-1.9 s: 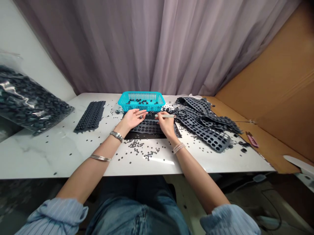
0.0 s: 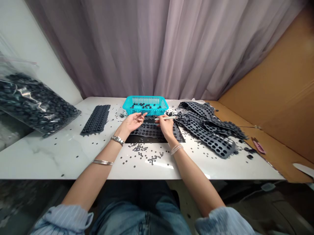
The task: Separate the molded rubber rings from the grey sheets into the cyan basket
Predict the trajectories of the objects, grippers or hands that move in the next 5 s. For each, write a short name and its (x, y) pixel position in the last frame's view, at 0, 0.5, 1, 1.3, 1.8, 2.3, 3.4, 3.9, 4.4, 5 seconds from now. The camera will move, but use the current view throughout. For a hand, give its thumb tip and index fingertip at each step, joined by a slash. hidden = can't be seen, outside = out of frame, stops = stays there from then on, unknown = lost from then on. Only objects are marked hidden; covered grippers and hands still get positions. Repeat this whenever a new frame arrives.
white pen-shaped tool: (168, 118) (162, 119) (164, 119) (166, 118) (164, 119) (158, 120) (147, 135) (162, 121) (158, 122) (154, 124)
left hand: (141, 114)/(141, 113) (149, 123)/(148, 120) (138, 110)/(140, 111) (141, 113)/(141, 113) (139, 114)/(143, 112) (145, 121)/(145, 119) (132, 111)/(135, 107) (139, 118)/(142, 113) (142, 127)/(143, 125) (133, 113)/(132, 114)
right hand: (160, 117)/(157, 118) (156, 121)/(153, 123) unknown

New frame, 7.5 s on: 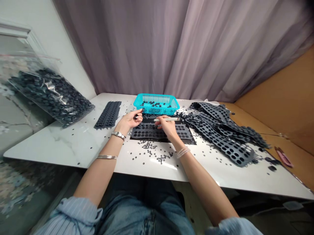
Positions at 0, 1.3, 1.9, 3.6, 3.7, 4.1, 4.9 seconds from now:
white pen-shaped tool: (168, 119) (172, 117) (159, 120) hidden hidden (154, 119) (152, 119)
left hand: (142, 108)/(144, 110) (143, 123)/(146, 121) (144, 125)/(146, 123) (141, 123)/(142, 121) (141, 124)/(142, 122) (140, 125)/(141, 123) (140, 116)/(139, 117)
right hand: (160, 117)/(157, 118) (165, 113)/(162, 114) (151, 122)/(148, 124) unknown

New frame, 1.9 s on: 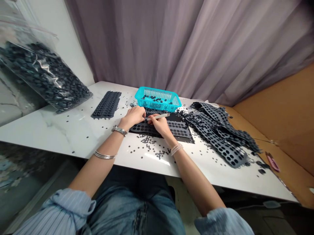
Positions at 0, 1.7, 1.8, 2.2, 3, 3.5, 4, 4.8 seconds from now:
white pen-shaped tool: (160, 116) hidden hidden (155, 114) (153, 114) (155, 112) (153, 113) (148, 112)
left hand: (144, 119)/(146, 118) (141, 116)/(142, 115) (141, 118)/(142, 116) (139, 119)/(141, 117) (141, 110)/(139, 110) (138, 116)/(139, 114) (134, 118)/(136, 116) (135, 116)/(136, 115)

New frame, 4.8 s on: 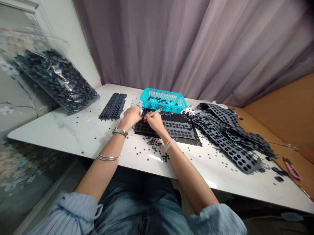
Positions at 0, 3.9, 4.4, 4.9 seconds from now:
white pen-shaped tool: (154, 113) (180, 131) (181, 126) (182, 121)
grey perforated rubber sheet: (166, 127) (219, 131) stops
grey sheet of molded rings: (113, 106) hidden (151, 93) (153, 122)
right hand: (148, 116)/(144, 118) (174, 126)/(181, 131) (168, 107)/(162, 113) (175, 122)/(182, 120)

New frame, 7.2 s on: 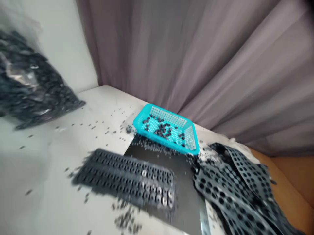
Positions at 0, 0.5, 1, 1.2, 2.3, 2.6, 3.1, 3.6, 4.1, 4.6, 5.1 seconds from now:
white pen-shaped tool: hidden hidden hidden (219, 212) (201, 203) (199, 200) (213, 209) (217, 211) (202, 198) (198, 193) (217, 206)
grey sheet of molded rings: (127, 178) (127, 178) (122, 172) (121, 168) (121, 172) (121, 177) (124, 185) (124, 185) (124, 179) stops

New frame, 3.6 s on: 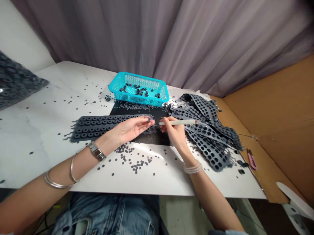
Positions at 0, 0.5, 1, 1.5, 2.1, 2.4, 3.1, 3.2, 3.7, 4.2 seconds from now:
white pen-shaped tool: (178, 122) (171, 122) (169, 120) (178, 120) (168, 123) (168, 124) (173, 122) (180, 119) (173, 118) (169, 119)
left hand: (146, 120)/(150, 119) (152, 124)/(154, 123) (149, 119)/(150, 120) (147, 122)/(149, 123) (150, 129)/(150, 127) (150, 128)/(150, 128) (143, 111)/(143, 110) (146, 114)/(148, 111) (140, 117)/(144, 114) (151, 125)/(151, 124)
right hand: (164, 116)/(161, 122) (159, 118)/(157, 125) (157, 119)/(157, 125) (164, 115)/(161, 121) (155, 122)/(154, 129) (154, 123)/(155, 130) (160, 120)/(157, 126) (165, 116)/(162, 122) (160, 116)/(157, 122) (156, 119)/(155, 126)

